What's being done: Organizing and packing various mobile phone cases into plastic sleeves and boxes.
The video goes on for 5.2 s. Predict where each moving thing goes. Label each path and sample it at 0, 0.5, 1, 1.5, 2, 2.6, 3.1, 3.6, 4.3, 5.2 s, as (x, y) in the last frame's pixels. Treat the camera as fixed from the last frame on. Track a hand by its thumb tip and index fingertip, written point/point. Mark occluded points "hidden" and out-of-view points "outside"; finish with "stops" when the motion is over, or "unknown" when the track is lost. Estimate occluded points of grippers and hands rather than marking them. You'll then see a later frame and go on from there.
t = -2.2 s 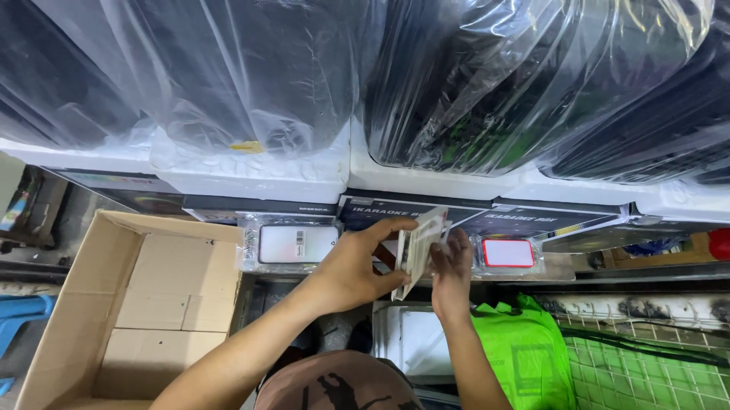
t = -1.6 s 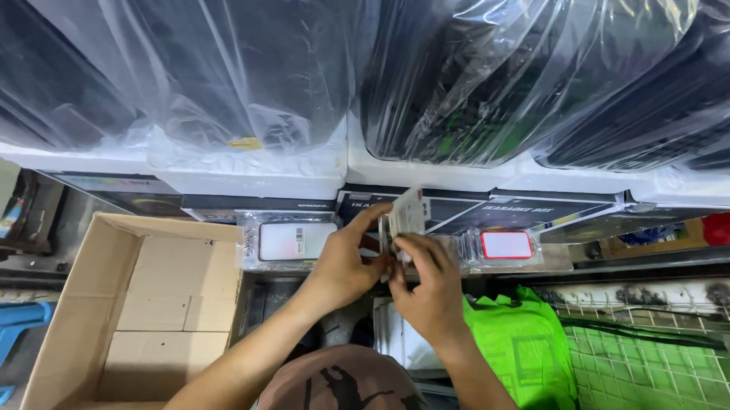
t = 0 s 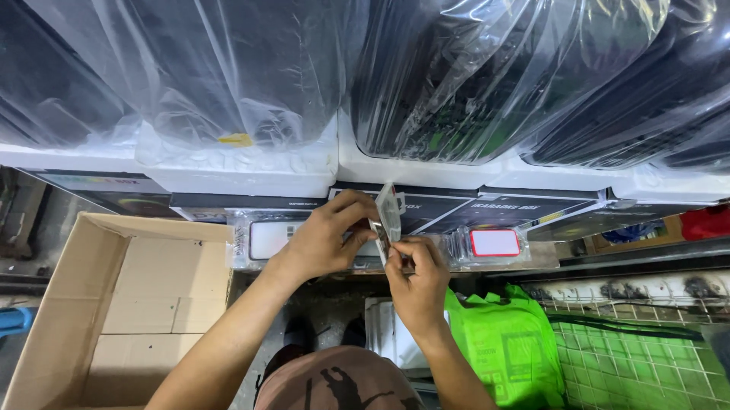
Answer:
phone case in white retail box: (388, 220) (387, 223) (388, 227) (389, 227) (388, 226) (392, 229) (394, 229) (394, 229) (401, 228) (406, 225)
left hand: (373, 237)/(378, 215) (382, 234)/(380, 209) (383, 237)/(389, 202) (384, 232)/(389, 199) (386, 233)/(389, 200) (387, 237)/(392, 201) (391, 238)/(395, 202) (393, 240)/(397, 205) (404, 236)/(399, 202) (407, 230)/(401, 199)
right hand: (391, 251)/(395, 246) (392, 250)/(397, 246) (396, 253)/(398, 237) (397, 250)/(399, 238) (396, 251)/(396, 240) (395, 253)/(397, 241) (400, 252)/(401, 238) (401, 248)/(401, 236) (410, 244)/(409, 236) (407, 253)/(419, 235)

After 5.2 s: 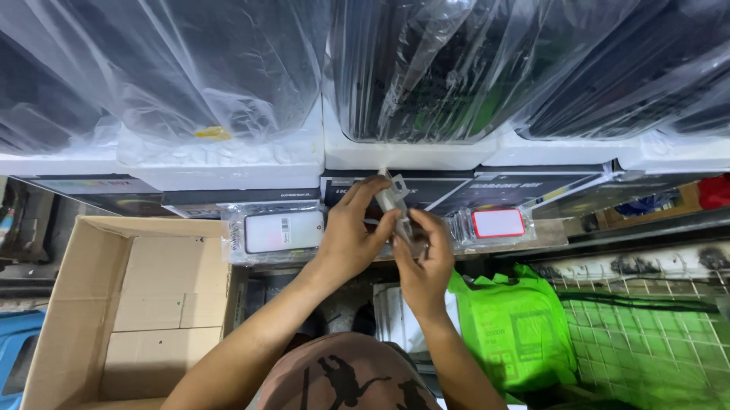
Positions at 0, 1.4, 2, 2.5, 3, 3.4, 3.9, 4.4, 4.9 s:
phone case in white retail box: (395, 207) (405, 207) (398, 259) (417, 278) (403, 261) (400, 261) (414, 235) (386, 212) (378, 216)
left hand: (395, 212)/(387, 180) (398, 245)/(382, 233) (384, 287)/(378, 277) (399, 313)/(394, 301) (400, 274)/(408, 276) (401, 284)/(403, 280) (383, 256)/(377, 245) (365, 240)/(352, 224) (375, 247)/(360, 239)
right hand: (399, 236)/(410, 217) (414, 259)/(420, 255) (419, 301)/(436, 278) (417, 319)/(427, 305) (420, 312)/(428, 296) (425, 300)/(431, 289) (439, 257)/(444, 247) (406, 233)/(411, 227) (396, 234)/(405, 228)

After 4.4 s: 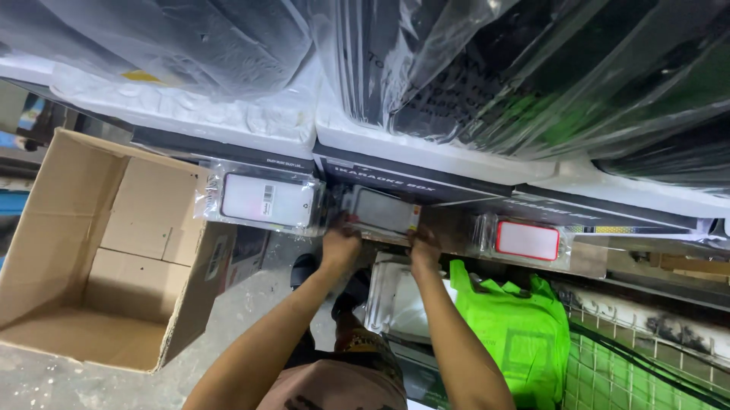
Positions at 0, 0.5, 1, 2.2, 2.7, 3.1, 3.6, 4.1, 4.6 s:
phone case in white retail box: (382, 212) (373, 214) (371, 222) stops
red-edged phone case: (527, 240) (527, 240) (527, 240) (526, 241) (541, 250) (539, 264) (463, 265) (361, 259) (366, 245)
clear plastic sleeve: (524, 240) (524, 240) (524, 240) (524, 240) (541, 250) (540, 264) (472, 255) (364, 249) (340, 260)
left hand: (357, 232)/(348, 210) (367, 241)/(355, 226) (349, 270)/(333, 237) (455, 263)/(453, 252) (502, 278)/(520, 260) (520, 255)/(520, 230) (429, 275)/(444, 260) (337, 267)/(348, 248) (306, 291)/(317, 228)
right hand: (409, 231)/(417, 225) (398, 229)/(409, 224) (470, 267)/(475, 266) (529, 243)/(523, 251) (527, 251)/(523, 257) (525, 273)/(530, 271) (471, 279)/(472, 258) (377, 276)/(402, 259) (391, 250)/(388, 243)

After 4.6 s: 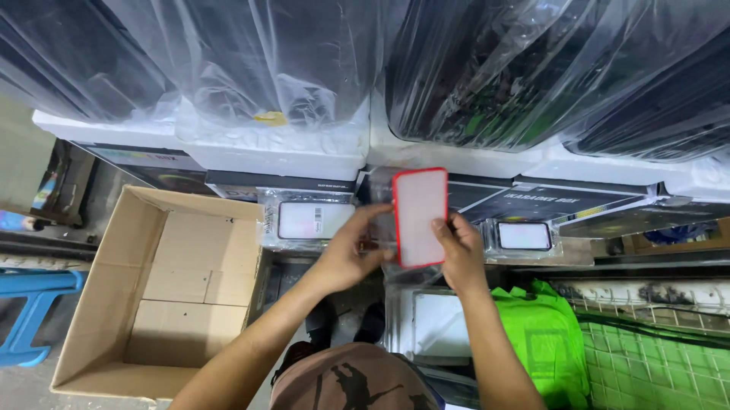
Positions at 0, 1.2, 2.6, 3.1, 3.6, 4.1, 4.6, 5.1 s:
red-edged phone case: (421, 218) (417, 212) (488, 218) (475, 219) (461, 225) (452, 232) (452, 240) (455, 247)
clear plastic sleeve: (408, 225) (404, 217) (362, 211) (364, 207) (424, 180) (382, 166) (352, 179) (356, 181)
left hand: (383, 257)/(388, 205) (368, 216)/(382, 181) (310, 191)/(355, 171) (272, 208)/(373, 163) (347, 190)/(399, 174) (400, 212)/(407, 195) (380, 205)/(398, 203) (385, 216)/(404, 214)
right hand: (438, 220)/(433, 218) (450, 218)/(449, 208) (518, 230)/(520, 215) (502, 231)/(506, 218) (489, 236)/(495, 222) (476, 245)/(486, 232) (477, 249)/(496, 230) (483, 256)/(504, 233)

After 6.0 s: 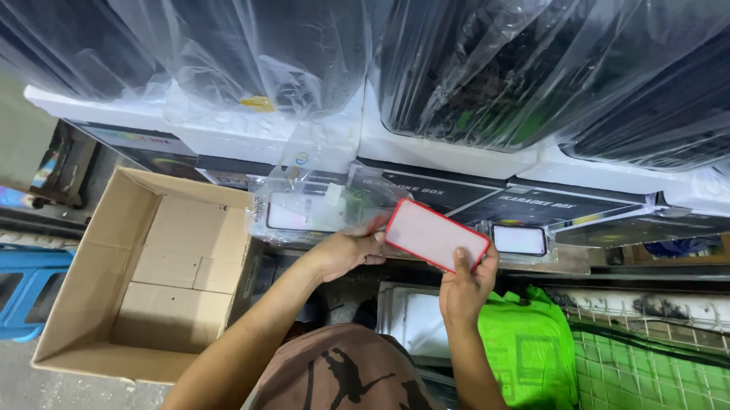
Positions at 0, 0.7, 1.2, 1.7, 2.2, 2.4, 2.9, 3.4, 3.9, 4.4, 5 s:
red-edged phone case: (437, 237) (419, 237) (412, 234) (395, 225) (381, 225) (375, 224) (364, 221) (389, 241) (382, 249) (401, 251) (395, 260)
clear plastic sleeve: (334, 199) (328, 208) (335, 208) (345, 207) (344, 204) (350, 208) (351, 212) (379, 240) (379, 248) (397, 249) (391, 259)
left hand: (380, 232)/(392, 218) (365, 221)/(387, 213) (362, 230)/(369, 208) (372, 224)/(377, 213) (357, 212)/(366, 206) (363, 222)/(369, 213) (373, 236)/(382, 231) (338, 241)/(349, 231) (343, 247)/(353, 232) (349, 247)/(358, 233) (347, 260)/(358, 243)
right hand: (458, 249)/(477, 233) (443, 250)/(454, 233) (447, 241)/(446, 228) (435, 234)/(429, 222) (425, 252)/(418, 242) (421, 244)/(416, 230) (411, 242)/(404, 232) (444, 238)/(444, 236) (435, 248)/(441, 242) (454, 250)/(449, 238) (449, 255)/(446, 255)

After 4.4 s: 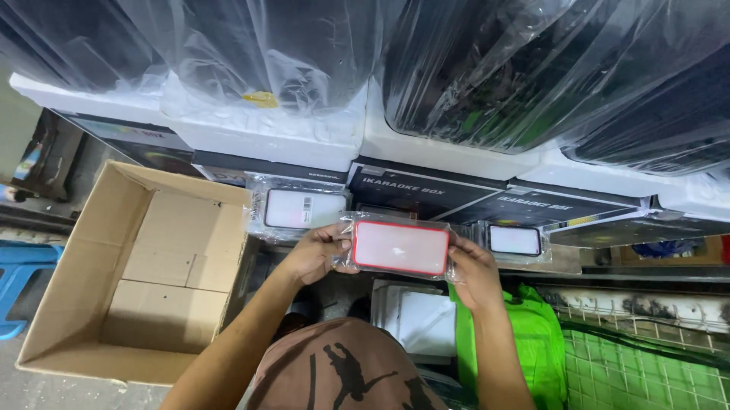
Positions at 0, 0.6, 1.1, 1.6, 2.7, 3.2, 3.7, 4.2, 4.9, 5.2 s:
red-edged phone case: (400, 247) (394, 256) (393, 239) (400, 261) (397, 260) (387, 256) (380, 247) (382, 250) stops
clear plastic sleeve: (396, 246) (390, 255) (388, 241) (397, 264) (395, 265) (383, 260) stops
left hand: (348, 243)/(357, 229) (347, 256)/(358, 239) (363, 260)/(365, 239) (402, 233)/(395, 207) (390, 206)/(399, 209) (400, 210)/(386, 207) (388, 207)/(384, 215) (389, 218)/(382, 219) (394, 221)/(382, 219) (396, 228)/(378, 195)
right hand: (452, 247)/(447, 236) (447, 252)/(444, 252) (441, 249)/(441, 238) (418, 239)/(420, 228) (431, 232)/(435, 226) (424, 237)/(425, 232) (414, 236)/(413, 233) (421, 236)/(421, 231) (420, 230)/(427, 228) (418, 231)/(432, 223)

